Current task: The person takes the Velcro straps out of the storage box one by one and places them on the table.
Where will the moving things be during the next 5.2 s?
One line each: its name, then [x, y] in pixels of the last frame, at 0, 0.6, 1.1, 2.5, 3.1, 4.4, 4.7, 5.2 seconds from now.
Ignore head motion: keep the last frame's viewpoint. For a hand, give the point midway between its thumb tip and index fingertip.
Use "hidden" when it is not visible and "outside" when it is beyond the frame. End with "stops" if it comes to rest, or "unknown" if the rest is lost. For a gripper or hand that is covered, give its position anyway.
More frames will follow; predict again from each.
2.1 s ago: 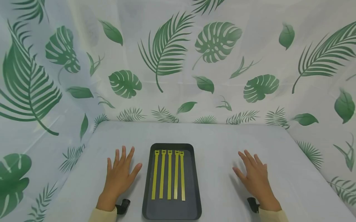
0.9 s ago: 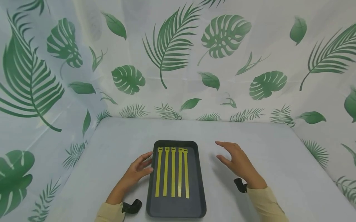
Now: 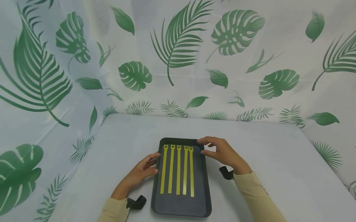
yellow Velcro strap: [164, 170] [164, 170] [164, 170] [163, 171] [164, 170] [177, 148] [187, 147] [199, 146]
right hand: [205, 148] [192, 150] [182, 151] [171, 160] [171, 159] [185, 148] [192, 145] [204, 145]

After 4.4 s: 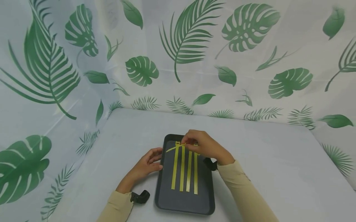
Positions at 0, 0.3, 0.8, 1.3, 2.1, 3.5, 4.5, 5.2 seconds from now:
yellow Velcro strap: [182, 146] [193, 145] [207, 145] [221, 148] [230, 158] [232, 176] [228, 179] [228, 179]
right hand: [190, 146] [197, 143] [209, 143] [221, 146] [228, 156] [227, 172] [229, 166] [216, 156]

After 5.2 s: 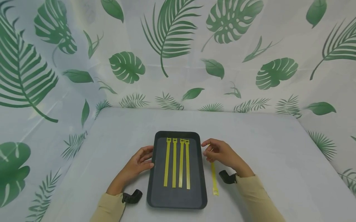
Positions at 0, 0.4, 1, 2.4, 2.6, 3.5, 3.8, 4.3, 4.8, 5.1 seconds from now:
yellow Velcro strap: [167, 162] [167, 162] [167, 162] [167, 162] [167, 162] [167, 162] [166, 163] [166, 162] [164, 153] [164, 150]
right hand: [207, 150] [202, 146] [191, 144] [175, 148] [173, 149] [172, 151] [172, 152] [172, 151] [171, 147] [170, 146]

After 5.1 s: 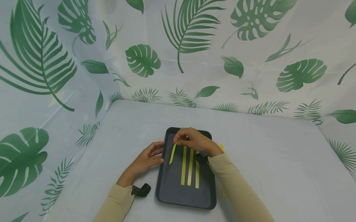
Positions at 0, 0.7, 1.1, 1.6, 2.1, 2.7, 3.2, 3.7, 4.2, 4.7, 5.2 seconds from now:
yellow Velcro strap: [175, 147] [183, 139] [188, 141] [197, 148] [208, 153] [220, 157] [228, 164] [235, 168] [239, 173] [239, 173] [238, 177]
right hand: [182, 144] [189, 145] [193, 143] [202, 145] [211, 150] [224, 154] [230, 159] [236, 163] [240, 168] [239, 169] [242, 166]

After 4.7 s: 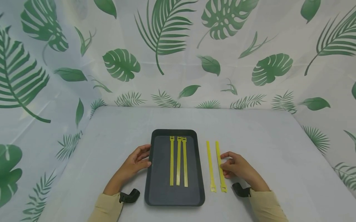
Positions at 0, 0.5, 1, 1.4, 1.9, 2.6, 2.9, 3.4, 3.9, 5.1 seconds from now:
yellow Velcro strap: [220, 166] [214, 146] stops
yellow Velcro strap: [172, 161] [172, 161] [172, 161] [172, 161] [172, 161] [172, 161] [172, 161] [172, 161] [171, 161] [167, 152]
right hand: [226, 162] [228, 160] [219, 153] [208, 147] [197, 142] [182, 143] [179, 145] [177, 151] [177, 152] [176, 149]

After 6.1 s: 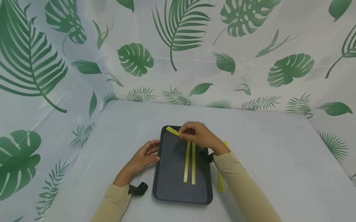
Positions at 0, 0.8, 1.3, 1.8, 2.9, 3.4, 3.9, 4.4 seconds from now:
yellow Velcro strap: [180, 134] [188, 136] [197, 142] [202, 145] [220, 150] [227, 155] [234, 161] [238, 166]
right hand: [186, 136] [194, 134] [202, 139] [208, 139] [226, 146] [232, 150] [239, 155] [242, 161]

